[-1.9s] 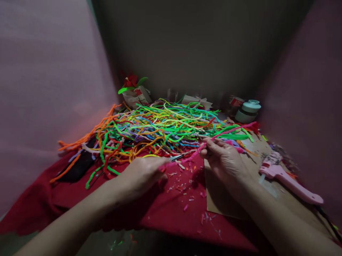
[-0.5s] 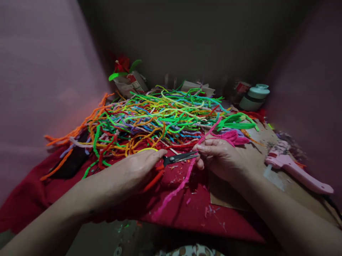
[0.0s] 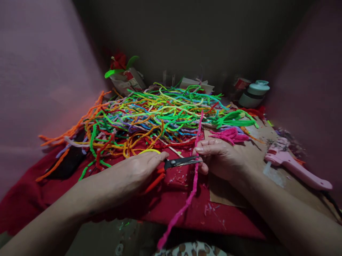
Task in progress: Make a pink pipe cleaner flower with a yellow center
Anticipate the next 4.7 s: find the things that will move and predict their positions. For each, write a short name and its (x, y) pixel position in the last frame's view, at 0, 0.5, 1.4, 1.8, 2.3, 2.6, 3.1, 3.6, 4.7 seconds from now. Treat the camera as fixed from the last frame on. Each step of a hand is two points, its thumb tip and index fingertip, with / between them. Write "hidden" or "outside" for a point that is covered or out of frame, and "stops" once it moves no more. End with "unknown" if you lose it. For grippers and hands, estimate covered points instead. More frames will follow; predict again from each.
scissors with red and yellow handles: (171, 164) (170, 164) (172, 166) (172, 162) (173, 159) (168, 140) (183, 144) (178, 146) hidden
pink pipe cleaner: (197, 162) (195, 160) (196, 169) (192, 155) (194, 151) (193, 151) (192, 153) (186, 161) (191, 149)
left hand: (156, 175)/(170, 164) (154, 174)/(167, 167) (152, 176)/(169, 168) (156, 176)/(171, 166) (160, 169)/(173, 156) (170, 157)/(170, 141) (196, 164)/(185, 145) (186, 163)/(181, 164) (188, 159)/(191, 159)
right hand: (197, 150)/(202, 157) (197, 149)/(200, 156) (196, 155)/(198, 160) (197, 147)/(198, 152) (196, 150)/(197, 149) (190, 154)/(195, 153) (187, 154)/(188, 157) (186, 157)/(185, 161) (191, 147)/(193, 156)

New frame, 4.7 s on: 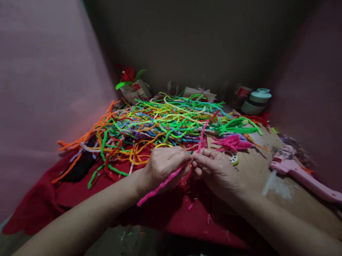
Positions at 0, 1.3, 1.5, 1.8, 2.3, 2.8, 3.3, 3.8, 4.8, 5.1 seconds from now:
pink pipe cleaner: (193, 156) (188, 167) (193, 163) (192, 163) (191, 167) (197, 163) (200, 158) (194, 170) (193, 168) (197, 161)
left hand: (191, 165)/(193, 165) (186, 174)/(186, 178) (191, 162)/(187, 172) (189, 162)/(188, 174) (190, 169)/(192, 170) (192, 165)/(194, 166) (191, 177)/(199, 164) (190, 180)/(190, 186) (191, 172)/(190, 184) (193, 168)/(194, 177)
right hand: (193, 154)/(195, 162) (190, 165)/(192, 168) (197, 169)/(195, 170) (197, 166)/(196, 167) (193, 166)/(196, 169) (200, 165)/(199, 165) (195, 161)/(198, 164) (197, 173)/(194, 173) (195, 162)/(195, 170) (202, 151)/(203, 157)

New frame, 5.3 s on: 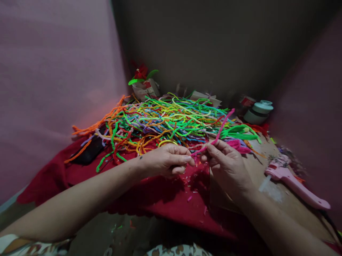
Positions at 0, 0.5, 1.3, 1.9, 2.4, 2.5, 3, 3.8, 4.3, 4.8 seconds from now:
scissors with red and yellow handles: (190, 150) (190, 150) (190, 150) (190, 150) hidden hidden hidden (184, 151) (185, 146) (185, 145)
pink pipe cleaner: (200, 151) (204, 151) (202, 143) (201, 144) (198, 146) (195, 148) (191, 153) (217, 139) (217, 140) (216, 143)
left hand: (193, 158)/(193, 165) (194, 159)/(191, 163) (189, 151)/(186, 152) (186, 147)/(184, 149) (196, 150)/(197, 149) (194, 148)/(195, 150) (190, 149)/(192, 146) (172, 151)/(173, 153) (170, 148)/(173, 146) (170, 145)/(171, 145)
right hand: (207, 145)/(209, 147) (215, 140)/(218, 142) (217, 136)/(219, 137) (212, 138)/(210, 139) (200, 148)/(200, 148) (199, 149)/(197, 150) (194, 153)/(191, 156) (214, 139)/(215, 140) (216, 139)/(215, 139) (213, 141)/(212, 143)

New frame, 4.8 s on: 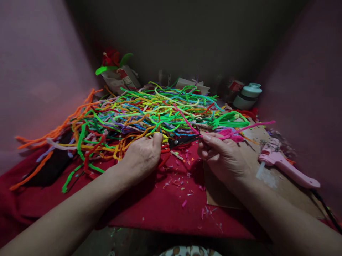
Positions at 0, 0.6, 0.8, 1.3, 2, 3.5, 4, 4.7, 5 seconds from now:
scissors with red and yellow handles: (174, 142) (174, 143) (174, 143) (172, 142) (172, 157) (178, 166) stops
pink pipe cleaner: (208, 138) (208, 138) (208, 139) (209, 136) (205, 139) (190, 148) (193, 139) (187, 146) (183, 141)
left hand: (156, 145)/(158, 145) (155, 147)/(157, 145) (156, 148)/(156, 146) (156, 149)/(157, 149) (158, 161)/(160, 158) (180, 139)/(184, 144) (192, 129)/(195, 134) (191, 128)/(191, 133) (186, 128)/(187, 133)
right hand: (204, 137)/(204, 139) (204, 138)/(204, 141) (204, 138)/(204, 142) (206, 135)/(206, 137) (203, 138)/(203, 142) (202, 140)/(196, 142) (200, 141)/(192, 147) (196, 143)/(188, 152) (190, 148)/(188, 151)

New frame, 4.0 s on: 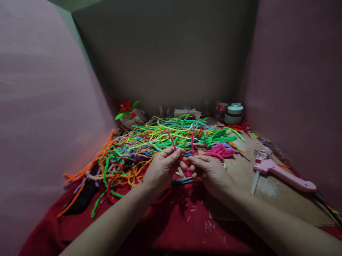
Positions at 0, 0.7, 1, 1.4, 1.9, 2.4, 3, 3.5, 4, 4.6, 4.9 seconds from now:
pink pipe cleaner: (185, 159) (181, 165) (178, 161) (177, 155) (176, 155) (179, 160) (181, 162) (182, 163) (189, 171) (180, 165) (180, 165)
left hand: (182, 151)/(186, 154) (181, 151)/(184, 154) (178, 151)/(181, 154) (184, 158)/(184, 159) (184, 160)/(184, 165) (182, 158)/(179, 164) (184, 162)/(182, 167) (183, 166)/(183, 169) (182, 174)/(179, 178) (180, 167)/(181, 162) (183, 173)/(182, 176)
right hand: (190, 159)/(186, 165) (188, 161)/(183, 169) (186, 166)/(184, 169) (183, 166)/(183, 169) (184, 170)/(182, 176) (181, 172)/(185, 177) (183, 171)/(182, 173) (185, 169)/(185, 172) (183, 176)/(189, 185) (189, 168)/(187, 175) (187, 175)/(187, 184)

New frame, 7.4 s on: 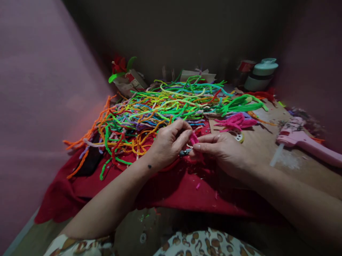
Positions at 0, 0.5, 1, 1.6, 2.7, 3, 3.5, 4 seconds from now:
pink pipe cleaner: (193, 140) (195, 143) (199, 149) (204, 135) stops
left hand: (194, 133)/(192, 135) (198, 136)/(197, 142) (199, 132)/(197, 140) (206, 142)/(200, 146) (203, 140)/(199, 142) (203, 141)/(197, 141) (204, 138)/(197, 140) (170, 154)/(172, 156)
right hand: (192, 146)/(192, 151) (193, 151)/(193, 153) (193, 143)/(195, 146) (202, 130)/(204, 134) (202, 129)/(203, 130) (203, 132)/(204, 130) (204, 131)/(204, 129) (205, 131)/(205, 126)

